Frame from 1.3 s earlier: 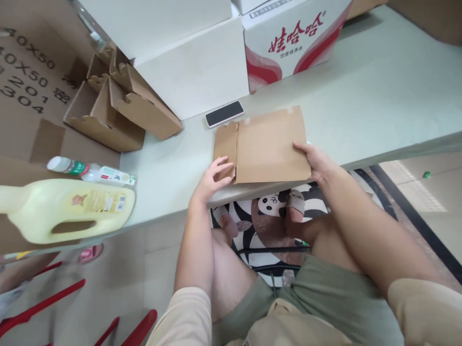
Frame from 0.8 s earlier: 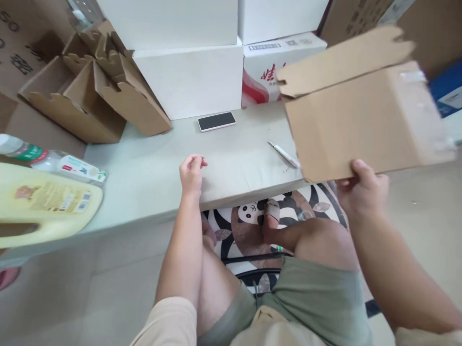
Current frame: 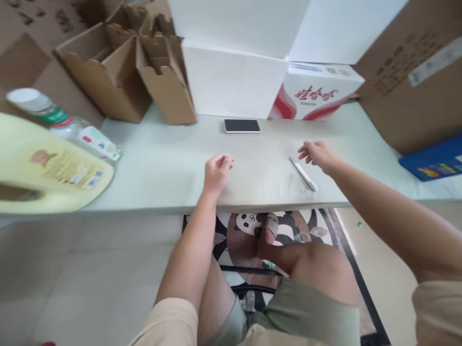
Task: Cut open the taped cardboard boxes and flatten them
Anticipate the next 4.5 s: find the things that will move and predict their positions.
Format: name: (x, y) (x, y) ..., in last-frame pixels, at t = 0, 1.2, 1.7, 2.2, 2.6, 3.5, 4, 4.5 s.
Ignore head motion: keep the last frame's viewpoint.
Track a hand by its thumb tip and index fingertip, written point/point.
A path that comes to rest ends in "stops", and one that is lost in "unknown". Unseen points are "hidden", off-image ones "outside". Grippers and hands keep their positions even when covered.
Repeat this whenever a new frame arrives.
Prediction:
brown cardboard box: (167, 85) (280, 174) (253, 180) (237, 143) (232, 146) (223, 158) (219, 150) (192, 136)
white utility knife: (304, 174) (304, 174) (304, 174) (304, 174) (304, 174) (294, 163) (279, 174) (271, 196)
left hand: (231, 158)/(233, 164) (226, 171)/(230, 166) (238, 160)/(239, 157) (221, 156)/(221, 148) (231, 161)/(226, 152) (235, 167)/(230, 153) (228, 159)/(225, 152) (201, 149)/(203, 144)
right hand: (304, 144)/(299, 153) (288, 176)/(313, 155) (301, 181)/(288, 170) (306, 192)/(287, 168) (300, 177)/(293, 168) (298, 169)/(290, 176) (281, 182)/(278, 193) (281, 196)/(281, 207)

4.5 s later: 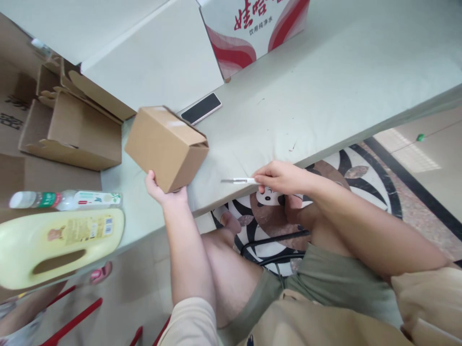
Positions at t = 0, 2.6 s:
brown cardboard box: (166, 148) (204, 129)
white utility knife: (244, 181) (263, 118)
left hand: (153, 169)/(157, 161) (178, 162)/(176, 157)
right hand: (255, 175)/(261, 188) (271, 129)/(260, 132)

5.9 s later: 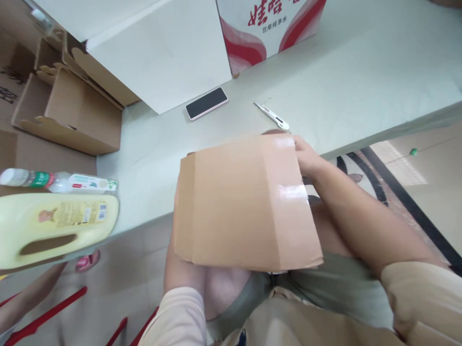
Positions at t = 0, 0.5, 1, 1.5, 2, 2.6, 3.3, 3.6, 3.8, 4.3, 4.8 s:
brown cardboard box: (244, 204) (245, 139) (251, 139) (416, 53) outside hidden hidden hidden hidden hidden hidden
brown cardboard box: (70, 112) (70, 112) (70, 112) (70, 112) (70, 112) (70, 112) (110, 124) (222, 148) (248, 158) (223, 150) (210, 157)
white utility knife: (273, 116) (273, 116) (273, 116) (273, 116) (273, 116) (166, 127) (93, 121) (195, 168) (250, 189) (295, 151) (279, 151)
right hand: (269, 148)/(273, 149) (290, 113)/(264, 135) (280, 136)/(277, 138) outside/(451, 84) (316, 75)/(318, 76) (169, 142)/(173, 142) (98, 129)/(106, 126) (171, 133)/(159, 108) (250, 171)/(240, 166) (288, 126)/(259, 113) (261, 146)/(252, 129)

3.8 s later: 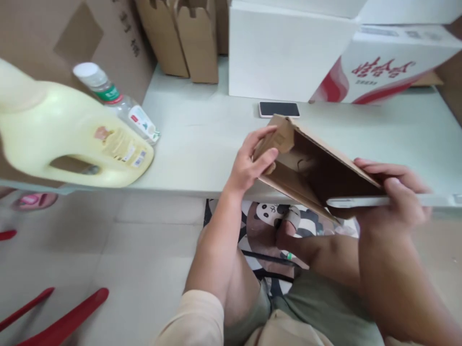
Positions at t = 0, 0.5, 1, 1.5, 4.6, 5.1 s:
brown cardboard box: (318, 173) (267, 155) (255, 155) (260, 144) (271, 146) (259, 133)
white utility knife: (383, 201) (407, 186) (357, 180) hidden (367, 191) (343, 175)
left hand: (278, 148)/(275, 133) (261, 135)/(257, 128) (263, 128)/(254, 134) (291, 128)/(289, 109) (277, 147)/(276, 149) (268, 139)/(271, 141)
right hand: (378, 186)/(363, 177) (408, 164)/(377, 141) (349, 168)/(334, 150) unknown

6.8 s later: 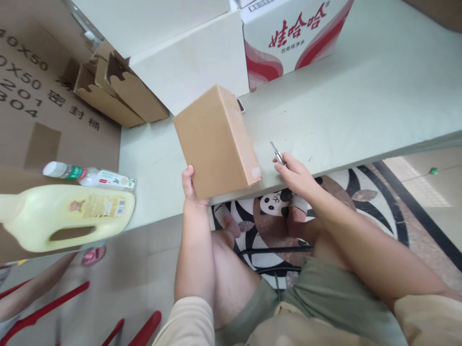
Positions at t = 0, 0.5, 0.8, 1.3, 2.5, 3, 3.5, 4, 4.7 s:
brown cardboard box: (217, 142) (216, 142) (215, 142) (213, 140) (215, 142) (215, 141) (215, 143) (218, 143) (229, 151)
white utility knife: (279, 156) (278, 155) (278, 154) (277, 155) (275, 155) (272, 156) (276, 150) (289, 163) (309, 153)
left hand: (189, 164)/(203, 158) (188, 163)/(203, 157) (187, 163)/(202, 157) (186, 162)/(201, 155) (192, 161)/(204, 157) (192, 161)/(201, 155) (193, 162)/(200, 154) (197, 160)/(204, 152) (197, 161)/(210, 158)
right hand: (275, 165)/(273, 166) (275, 164)/(274, 165) (278, 164)/(272, 164) (277, 166)/(270, 160) (277, 167)/(269, 162) (274, 167)/(268, 158) (276, 161)/(272, 159) (274, 165)/(274, 160) (302, 149)/(293, 139)

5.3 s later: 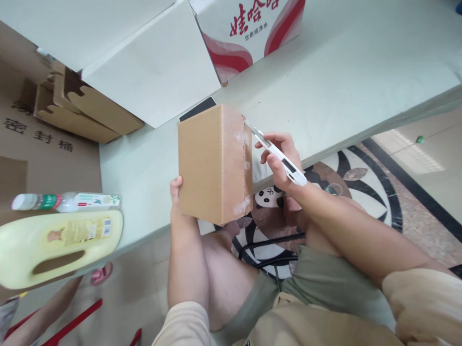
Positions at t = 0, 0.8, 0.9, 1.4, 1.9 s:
brown cardboard box: (215, 163) (189, 149) (199, 149) (204, 147) (223, 141)
white utility knife: (278, 156) (259, 154) (258, 151) (257, 160) hidden
left hand: (179, 174)/(193, 168) (162, 168)/(181, 160) (170, 166)/(185, 159) (175, 171)/(182, 168) (170, 169)/(181, 174)
right hand: (268, 155)/(260, 137) (253, 157)/(248, 141) (257, 156)/(253, 133) (246, 169)/(238, 144) (237, 170)/(242, 148)

